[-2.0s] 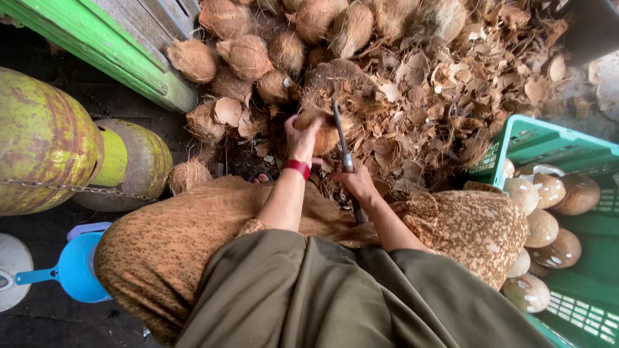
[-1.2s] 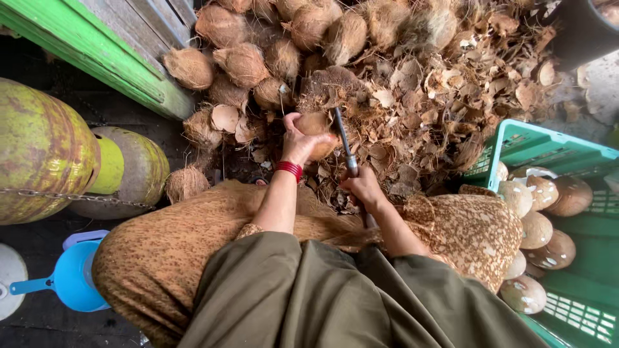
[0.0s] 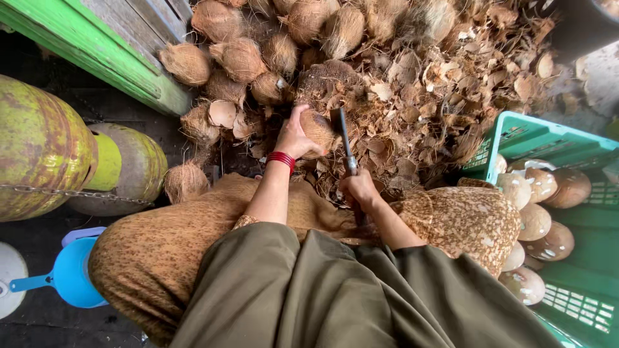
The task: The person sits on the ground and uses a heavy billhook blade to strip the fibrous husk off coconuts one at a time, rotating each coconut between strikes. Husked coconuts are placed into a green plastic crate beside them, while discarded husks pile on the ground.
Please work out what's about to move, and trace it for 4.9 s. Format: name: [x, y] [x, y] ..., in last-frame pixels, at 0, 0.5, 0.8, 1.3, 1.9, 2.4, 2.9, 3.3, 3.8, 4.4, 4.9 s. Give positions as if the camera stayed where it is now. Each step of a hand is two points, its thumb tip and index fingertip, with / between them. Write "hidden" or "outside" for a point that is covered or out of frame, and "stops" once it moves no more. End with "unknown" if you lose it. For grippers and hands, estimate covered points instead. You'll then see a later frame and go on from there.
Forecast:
brown coconut: [315, 133] [320, 126] [312, 128] [316, 121] [315, 125] [306, 132] [306, 119] [316, 127] stops
billhook with dark handle: [349, 157] [412, 119] [354, 156] [366, 126] [358, 136] [359, 149] [416, 133] [353, 148] [349, 153] [368, 134] [381, 133]
left hand: [323, 151]/[305, 106] [322, 150]/[314, 100] [316, 125]/[300, 107] [327, 145]/[300, 98] [331, 148]/[310, 101] [322, 147]/[290, 111] [319, 133]/[291, 109] [331, 147]/[304, 105] [326, 151]/[309, 107] [331, 143]/[311, 104] [328, 145]/[311, 105]
right hand: [339, 182]/[341, 180] [365, 144]/[363, 150] [348, 179]/[350, 180] [351, 156]/[357, 156] [352, 164]/[355, 161] [353, 177]/[358, 176] [394, 154]/[394, 153] [344, 175]/[351, 172] [346, 181]/[351, 178] [351, 169]/[358, 168] [356, 166]/[364, 170]

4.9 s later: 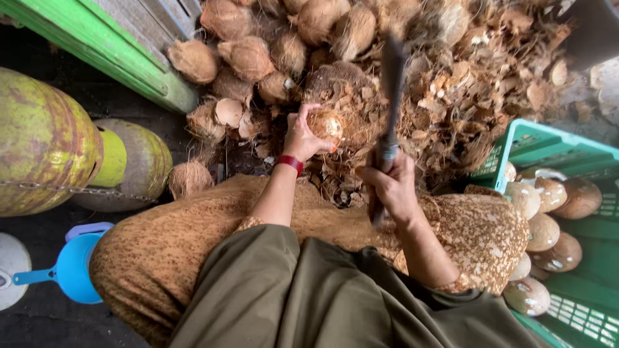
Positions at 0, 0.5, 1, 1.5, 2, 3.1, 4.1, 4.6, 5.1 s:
billhook with dark handle: [389, 138] [367, 143] [354, 155] [355, 151] [348, 158] [374, 145] [360, 154] [372, 139] [347, 150]
left hand: [334, 147]/[317, 106] [342, 146]/[323, 103] [338, 151]/[323, 108] [331, 147]/[315, 108] [330, 148]/[312, 108] [334, 148]/[317, 105] [344, 137]/[323, 103] [337, 151]/[318, 107] [335, 153]/[318, 114]
right hand: [362, 171]/[369, 175] [353, 176]/[360, 175] [348, 184]/[355, 180] [346, 182]/[354, 182] [343, 184]/[348, 181] [355, 175]/[364, 177] [352, 176]/[354, 173] [356, 167]/[361, 167] [346, 177]/[348, 175]

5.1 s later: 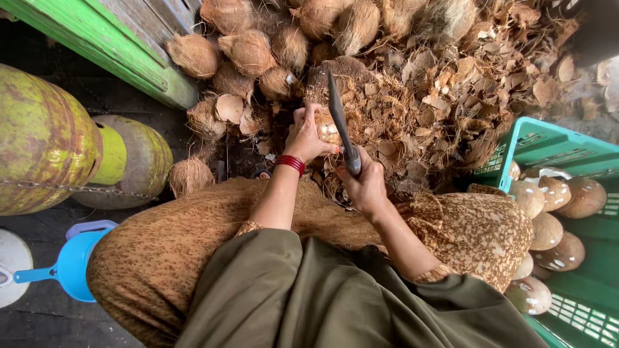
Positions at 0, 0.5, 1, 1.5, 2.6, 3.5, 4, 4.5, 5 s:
billhook with dark handle: [349, 148] [375, 137] [380, 135] [362, 147] [359, 156] [359, 156] [371, 142] stops
left hand: [337, 151]/[320, 111] [344, 147]/[327, 104] [344, 142]/[326, 103] [341, 145]/[326, 104] [339, 146]/[316, 102] [341, 145]/[311, 103] [330, 152]/[311, 106] [340, 147]/[323, 103] [340, 148]/[324, 104]
right hand: [348, 175]/[350, 174] [359, 167]/[365, 166] [360, 166]/[369, 164] [350, 173]/[357, 169] [351, 178]/[355, 173] [350, 178]/[352, 175] [357, 166]/[362, 164] [358, 170]/[366, 169] [354, 171]/[362, 168]

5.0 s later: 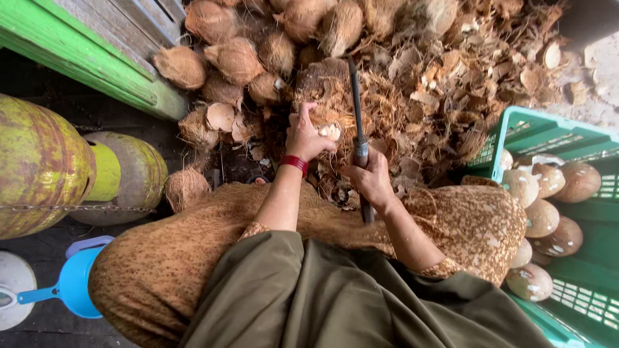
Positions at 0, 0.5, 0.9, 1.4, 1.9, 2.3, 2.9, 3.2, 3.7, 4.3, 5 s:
billhook with dark handle: [361, 144] [351, 152] [347, 149] [353, 148] [353, 148] [362, 141] [351, 155] [358, 148] [353, 149] [352, 147] [344, 153]
left hand: [332, 148]/[313, 106] [335, 146]/[312, 106] [338, 146]/[311, 103] [337, 144]/[310, 104] [341, 144]/[312, 103] [333, 150]/[312, 107] [330, 150]/[309, 108] [327, 150]/[306, 109] [323, 149]/[302, 109] [325, 154]/[308, 107] [322, 156]/[309, 110]
right hand: [347, 170]/[354, 167] [341, 175]/[347, 172] [342, 175]/[348, 171] [343, 172]/[347, 168] [343, 169]/[346, 167] [350, 164]/[357, 164] [345, 176]/[348, 171] [349, 173]/[355, 172] [345, 175]/[350, 172] [345, 173]/[350, 170] [340, 177]/[341, 174]

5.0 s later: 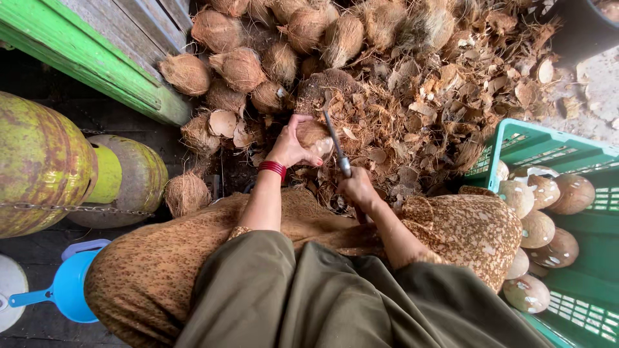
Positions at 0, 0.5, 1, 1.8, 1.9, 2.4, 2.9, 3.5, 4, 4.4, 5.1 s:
billhook with dark handle: [342, 161] [353, 169] [354, 155] [343, 160] [346, 161] [339, 157] [342, 159] [347, 163] [348, 162] [341, 167] [352, 162]
left hand: [321, 164]/[310, 119] [332, 149]/[307, 113] [320, 160]/[309, 118] [322, 159]/[308, 119] [322, 161]/[308, 120] [325, 161]/[312, 112] [327, 161]/[313, 120] [328, 156]/[298, 117] [330, 156]/[294, 120] [323, 169]/[307, 130] [335, 156]/[318, 116]

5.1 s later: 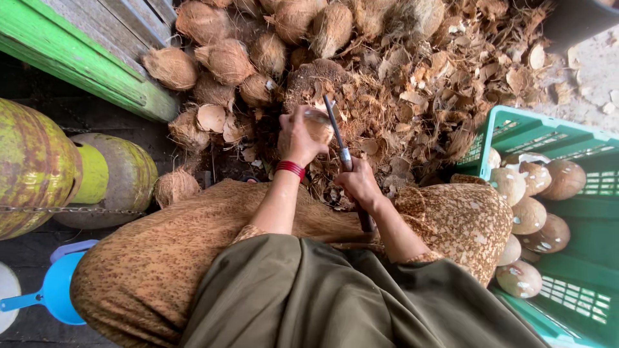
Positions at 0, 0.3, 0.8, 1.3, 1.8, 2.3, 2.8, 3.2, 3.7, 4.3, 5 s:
billhook with dark handle: [344, 154] [341, 151] [348, 140] [350, 143] [352, 150] [352, 158] [346, 158] [350, 151] [348, 149] [342, 155] [340, 153]
left hand: [327, 148]/[309, 109] [322, 147]/[301, 108] [330, 146]/[304, 111] [332, 146]/[307, 112] [332, 148]/[310, 113] [325, 147]/[294, 118] [330, 144]/[294, 113] [329, 148]/[302, 111] [325, 153]/[308, 115] [328, 149]/[302, 117] [328, 150]/[312, 111]
right hand: [339, 178]/[343, 174] [338, 176]/[339, 170] [345, 160]/[348, 157] [341, 167]/[348, 165] [339, 173]/[346, 170] [338, 176]/[341, 174] [339, 182]/[344, 175] [341, 165]/[341, 163] [344, 165]/[343, 161] [338, 173]/[342, 168] [343, 170]/[341, 164]

